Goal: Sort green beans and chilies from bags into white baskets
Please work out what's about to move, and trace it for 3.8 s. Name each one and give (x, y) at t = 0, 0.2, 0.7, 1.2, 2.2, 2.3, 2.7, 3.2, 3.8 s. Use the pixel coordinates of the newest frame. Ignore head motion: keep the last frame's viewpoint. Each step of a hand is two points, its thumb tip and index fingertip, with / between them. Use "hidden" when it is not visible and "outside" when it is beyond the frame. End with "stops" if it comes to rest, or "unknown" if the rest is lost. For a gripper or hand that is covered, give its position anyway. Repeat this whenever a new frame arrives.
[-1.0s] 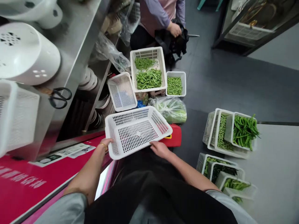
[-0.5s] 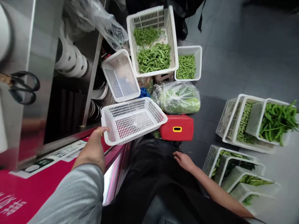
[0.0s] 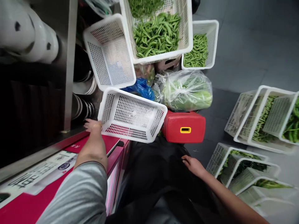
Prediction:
empty white rectangular basket: (132, 116) (133, 116) (130, 115) (126, 110) (129, 107) (130, 106) (130, 110) stops
red plastic stool with yellow handle slot: (185, 129) (185, 129) (185, 129) (185, 129) (180, 127) (180, 127) (176, 134) (179, 133) (180, 133)
clear plastic bag of green vegetables: (185, 91) (185, 91) (185, 91) (185, 91) (185, 91) (185, 91) (185, 91) (187, 95) (192, 105)
left hand: (101, 121)/(89, 117) (122, 119)/(114, 112) (158, 138)/(154, 128) (158, 131)/(153, 125) unknown
right hand: (183, 161)/(180, 160) (184, 158)/(182, 158) (188, 153)/(185, 153) (193, 150)/(190, 148) (201, 127)/(205, 124) (200, 123)/(202, 121) (195, 132)/(194, 132) (179, 97)/(181, 92) (190, 117)/(189, 115)

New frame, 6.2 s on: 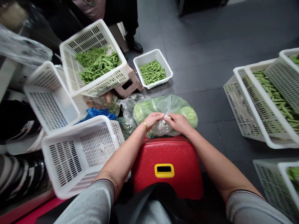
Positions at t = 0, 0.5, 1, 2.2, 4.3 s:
left hand: (166, 116)/(163, 120) (167, 121)/(167, 109) (168, 114)/(163, 117) (161, 122)/(163, 125) unknown
right hand: (164, 118)/(169, 122) (170, 111)/(173, 118) (168, 112)/(171, 116) (169, 117)/(170, 121) unknown

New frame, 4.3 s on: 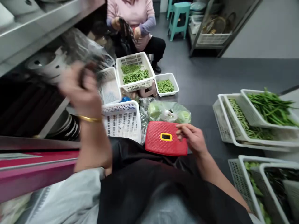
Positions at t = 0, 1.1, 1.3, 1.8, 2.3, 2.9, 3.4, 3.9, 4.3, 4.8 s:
black-handled scissors: (88, 72) (188, 117) (185, 115) (179, 113) (174, 111) (177, 111) (177, 110) (176, 116) (172, 114) (172, 110)
left hand: (114, 83)/(119, 76) (170, 111)/(170, 111) (168, 103)/(167, 105) (168, 103)/(167, 103) (167, 105)/(165, 106) (170, 106)/(168, 107) (166, 105)/(166, 107) (163, 110)/(164, 110) (164, 109)/(163, 111) (167, 106)/(165, 109)
right hand: (182, 123)/(175, 125) (183, 118)/(186, 124) (182, 110)/(180, 121) (176, 108)/(176, 118) (168, 107)/(172, 115) (172, 106)/(173, 114) (175, 104)/(173, 114) (173, 111)/(173, 121) (170, 109)/(168, 118) (168, 104)/(169, 112)

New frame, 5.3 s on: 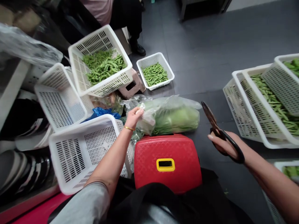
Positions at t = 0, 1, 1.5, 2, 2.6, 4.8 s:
black-handled scissors: (221, 134) (145, 130) (212, 146) (181, 125) (203, 123) (193, 113)
left hand: (143, 111)/(142, 113) (138, 111)/(141, 110) (135, 110)/(141, 107) (147, 129)/(140, 129) unknown
right hand: (205, 134)/(217, 140) (140, 131)/(147, 127) (203, 151)/(210, 150) (179, 126)/(182, 126) (202, 129)/(203, 126) (189, 116)/(191, 118)

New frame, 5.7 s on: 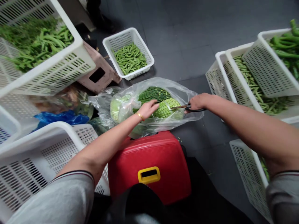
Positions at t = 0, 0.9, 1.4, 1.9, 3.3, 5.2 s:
clear plastic bag of green vegetables: (153, 107) (151, 110) (151, 111) (148, 111) (142, 113) (142, 113)
black-handled scissors: (187, 107) (182, 112) (184, 121) (164, 120) hidden (187, 135)
bunch of flowering chive stalks: (164, 109) (164, 109) (164, 109) (164, 109) (158, 115) (158, 113)
left hand: (159, 106)/(159, 102) (138, 133)/(139, 130) (138, 138)/(137, 141) (132, 143)/(130, 145) (146, 125)/(148, 124) (158, 118)/(159, 114)
right hand: (183, 114)/(190, 109) (179, 118)/(185, 112) (177, 125)/(183, 121) (166, 127)/(171, 123) unknown

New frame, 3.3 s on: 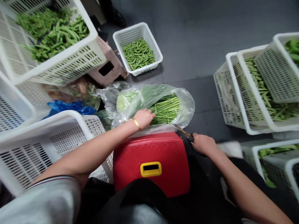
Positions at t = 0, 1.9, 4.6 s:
left hand: (150, 120)/(152, 120) (162, 114)/(163, 111) unknown

